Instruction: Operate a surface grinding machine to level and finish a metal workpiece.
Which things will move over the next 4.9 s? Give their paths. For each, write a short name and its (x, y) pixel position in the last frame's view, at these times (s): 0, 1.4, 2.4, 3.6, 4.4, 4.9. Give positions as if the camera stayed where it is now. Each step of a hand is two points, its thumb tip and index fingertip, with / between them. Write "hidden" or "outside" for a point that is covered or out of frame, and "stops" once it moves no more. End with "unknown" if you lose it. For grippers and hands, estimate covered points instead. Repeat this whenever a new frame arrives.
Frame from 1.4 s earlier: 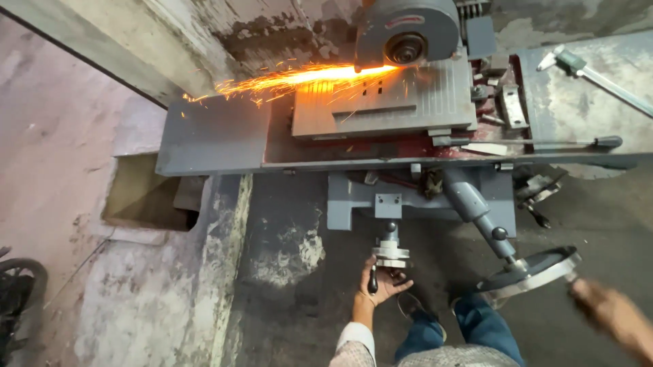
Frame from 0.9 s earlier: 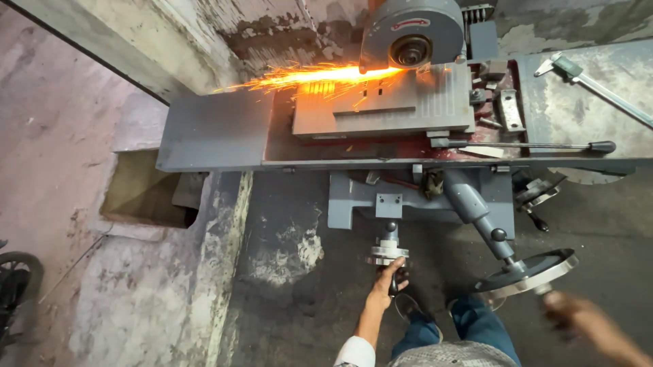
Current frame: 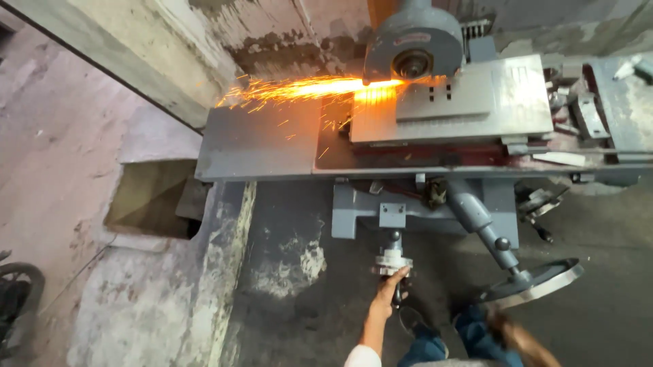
left hand: (405, 269)/(405, 270) (411, 281)/(407, 274) (416, 272)/(412, 268) (415, 274)/(396, 260) (409, 278)/(400, 266) (393, 269)/(372, 266)
right hand: (499, 309)/(493, 316) (529, 299)/(529, 300) (517, 295)/(521, 298) (513, 307)/(508, 318) (550, 280)/(552, 284) (502, 313)/(500, 322)

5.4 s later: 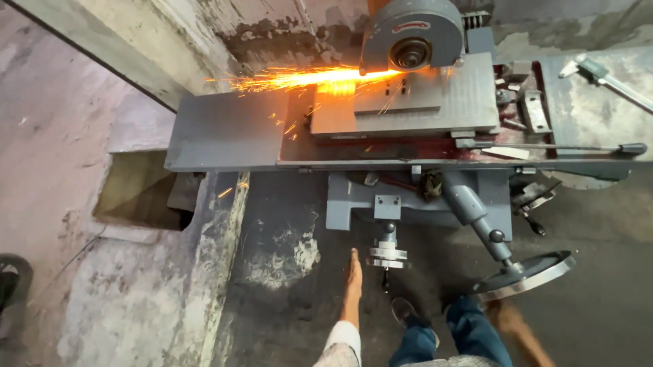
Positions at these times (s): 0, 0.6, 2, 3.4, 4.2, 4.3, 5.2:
left hand: (357, 250)/(358, 249) (357, 247)/(372, 256) (373, 257)/(377, 254) (385, 257)/(369, 247) (373, 250)/(365, 249) (358, 248)/(360, 259) (385, 259)/(384, 267)
right hand: (495, 301)/(499, 302) (484, 306)/(481, 320) (558, 274)/(559, 279) (496, 294)/(490, 303) (506, 287)/(508, 286) (550, 271)/(552, 272) (484, 305)/(483, 318)

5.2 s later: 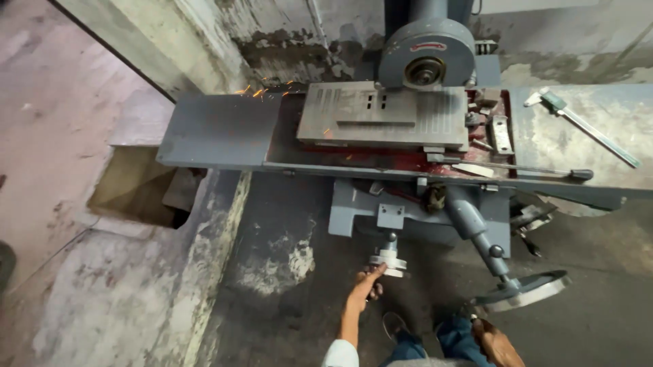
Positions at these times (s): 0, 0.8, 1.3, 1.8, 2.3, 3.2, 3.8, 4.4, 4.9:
large silver handwheel with black handle: (519, 292) (507, 294) (506, 294) (509, 294) (514, 295) (506, 293) (511, 293) (506, 294) (513, 299)
left hand: (383, 267)/(381, 276) (377, 265)/(374, 276) (388, 268)/(383, 274) (387, 270)/(383, 279) (385, 267)/(393, 274) (400, 266)/(373, 269) (401, 271)/(395, 267) (403, 281)/(392, 272) (406, 283)/(394, 278)
right hand: (475, 321)/(473, 335) (545, 300)/(540, 311) (549, 306)/(534, 318) (487, 312)/(485, 319) (486, 322)/(483, 323) (552, 292)/(555, 302) (522, 301)/(525, 299) (562, 295)/(545, 310) (549, 300)/(551, 306)

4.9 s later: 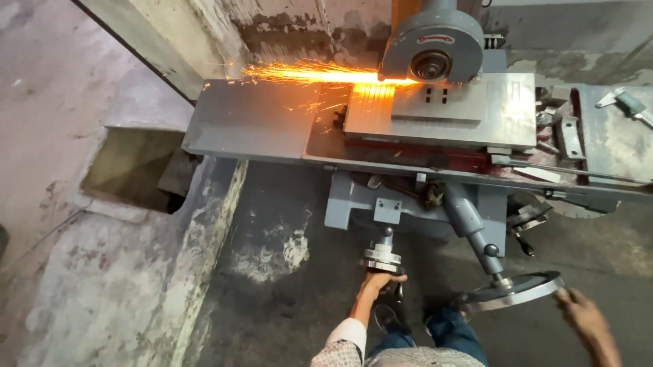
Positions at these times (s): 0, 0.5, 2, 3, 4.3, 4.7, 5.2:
left hand: (406, 275)/(394, 270) (404, 273)/(393, 273) (400, 275)/(393, 266) (358, 268)/(364, 264) (362, 255)/(367, 261) (363, 259)/(372, 263) (368, 257)/(374, 258)
right hand: (548, 294)/(549, 299) (541, 286)/(539, 291) (478, 316)/(472, 325) (561, 290)/(563, 295) (540, 289)/(540, 297) (534, 301)/(531, 311) (530, 304)/(521, 324)

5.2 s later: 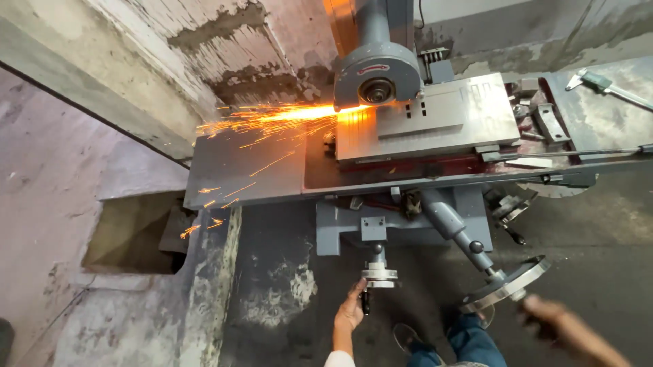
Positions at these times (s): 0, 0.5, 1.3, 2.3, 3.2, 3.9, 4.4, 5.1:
left hand: (364, 280)/(371, 280) (382, 282)/(363, 273) (381, 281)/(365, 272) (370, 276)/(379, 286) (389, 291)/(381, 291) (387, 280)/(395, 287) (394, 282)/(395, 284) (404, 282)/(392, 274)
right hand: (527, 296)/(525, 319) (480, 315)/(481, 316) (552, 279)/(554, 290) (493, 314)/(490, 327) (557, 284)/(551, 302) (519, 310)/(516, 326) (546, 294)/(548, 313) (522, 298)/(527, 299)

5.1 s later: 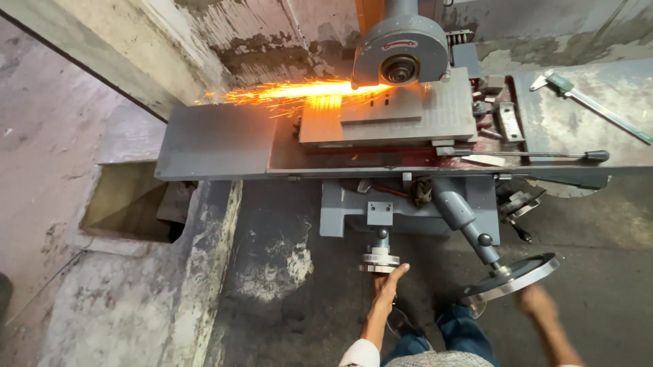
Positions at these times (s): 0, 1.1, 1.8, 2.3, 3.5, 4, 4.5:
left hand: (405, 266)/(393, 258) (409, 270)/(394, 270) (404, 282)/(398, 274) (404, 277)/(395, 267) (406, 280)/(398, 274) (397, 275)/(374, 266) (396, 276)/(370, 263)
right hand: (519, 291)/(524, 293) (554, 278)/(552, 295) (511, 316)/(512, 330) (519, 302)/(522, 314) (521, 297)/(523, 298) (570, 279)/(563, 300) (523, 292)/(525, 292)

